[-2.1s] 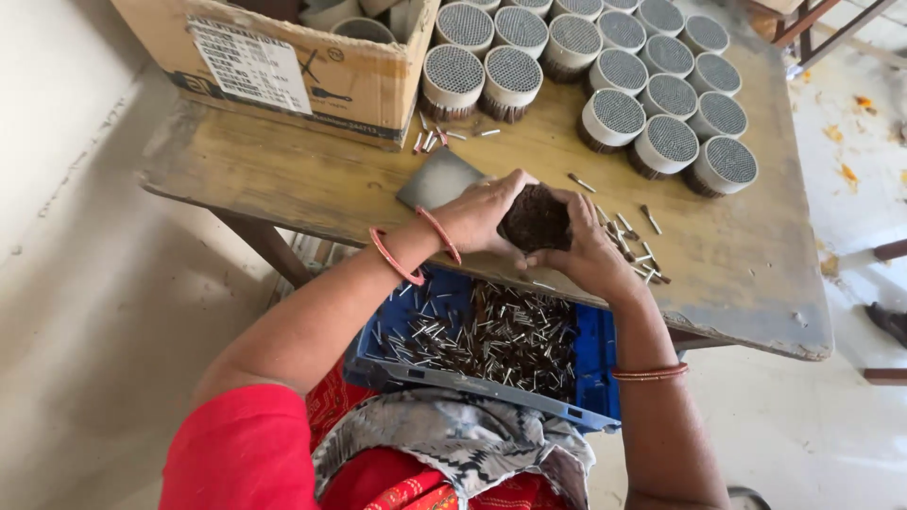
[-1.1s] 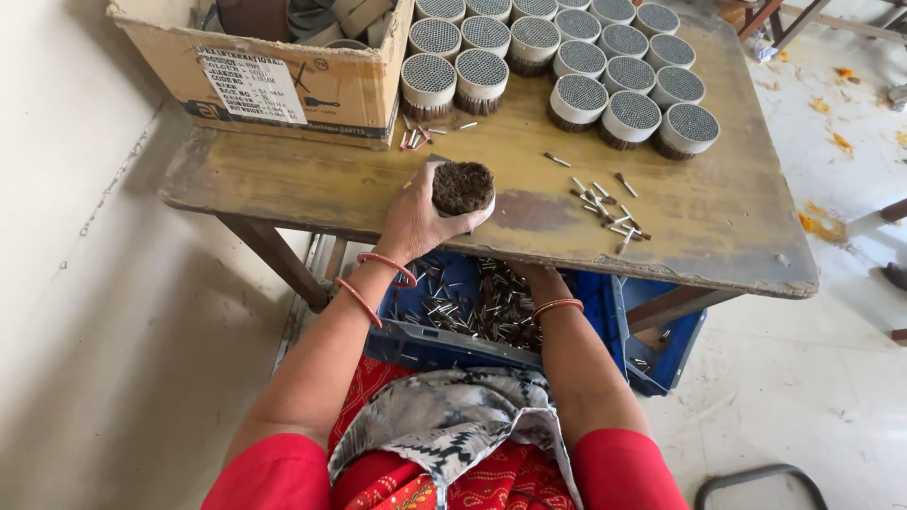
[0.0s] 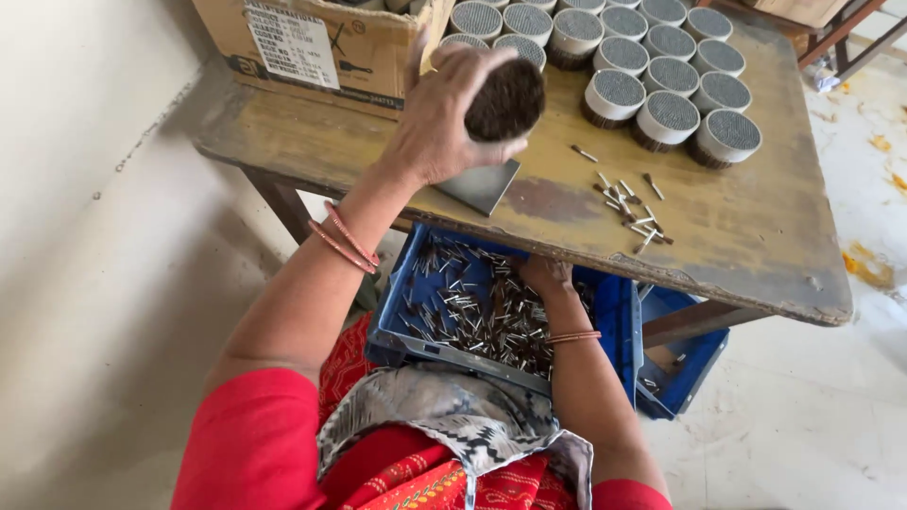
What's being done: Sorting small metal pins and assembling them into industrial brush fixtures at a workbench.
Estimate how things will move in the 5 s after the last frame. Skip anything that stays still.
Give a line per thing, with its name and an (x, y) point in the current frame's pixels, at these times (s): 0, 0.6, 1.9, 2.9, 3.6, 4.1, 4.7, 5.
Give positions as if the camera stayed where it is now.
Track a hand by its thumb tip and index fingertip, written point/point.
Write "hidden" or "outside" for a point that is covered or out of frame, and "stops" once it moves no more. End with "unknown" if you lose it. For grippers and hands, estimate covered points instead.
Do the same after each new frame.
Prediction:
white ring holder packed with brown brushes: (503, 102) (490, 148) (488, 144) (485, 97) (484, 147) (489, 157) (489, 148) (482, 73)
left hand: (514, 170)/(509, 81) (509, 183)/(496, 105) (509, 176)/(487, 116) (507, 119)/(461, 37) (503, 186)/(465, 101) (504, 186)/(492, 111) (504, 183)/(479, 106) (520, 138)/(478, 52)
right hand: (504, 255)/(522, 226) (508, 251)/(530, 222) (516, 244)/(526, 227) stops

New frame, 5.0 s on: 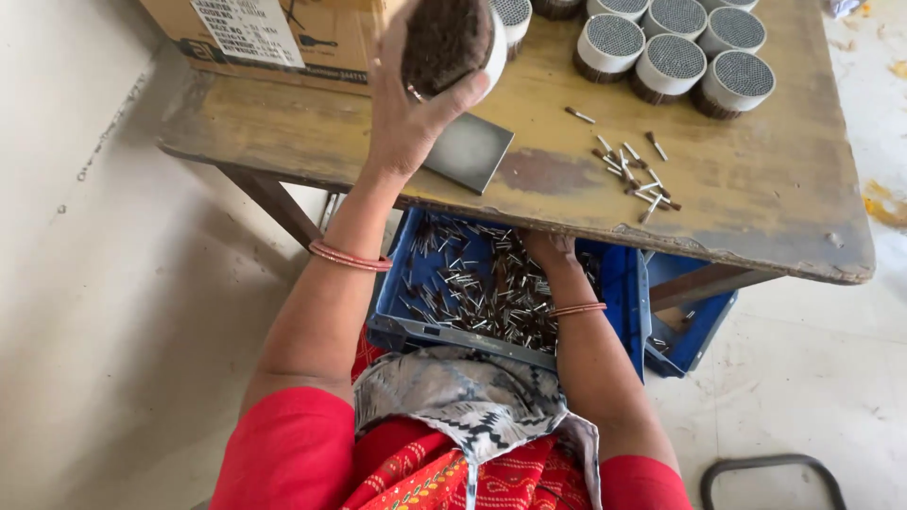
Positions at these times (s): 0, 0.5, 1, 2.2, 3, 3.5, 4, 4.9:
white ring holder packed with brown brushes: (451, 45) (463, 137) (464, 70) (470, 127) (470, 140) (472, 74) (465, 137) (477, 95)
left hand: (500, 114)/(443, 21) (485, 160)/(447, 97) (511, 155)/(463, 47) (489, 135)/(453, 68) (493, 177)/(467, 98) (505, 147)/(465, 54) (485, 178)/(454, 98) (509, 157)/(462, 61)

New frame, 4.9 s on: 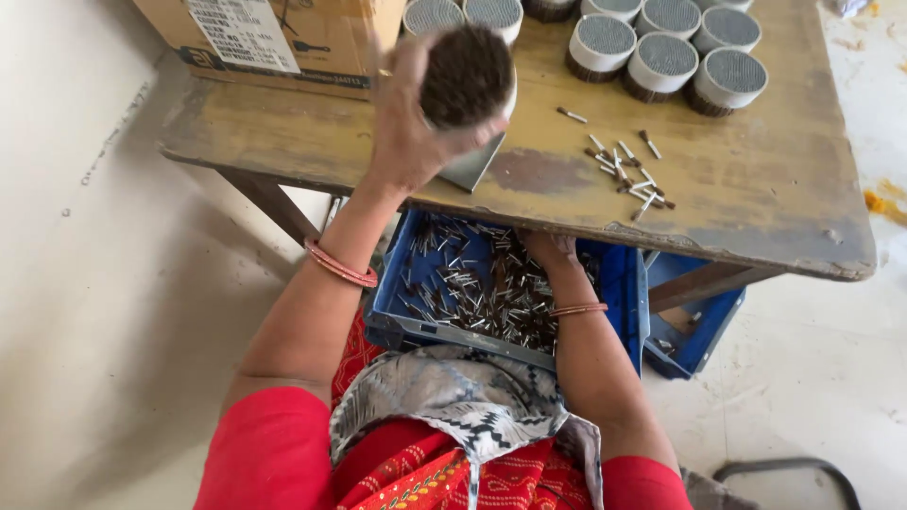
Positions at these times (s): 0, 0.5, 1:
white ring holder packed with brown brushes: (468, 79) (457, 122) (463, 119)
left hand: (499, 141)/(453, 46) (481, 163)/(437, 83) (484, 153)/(452, 88)

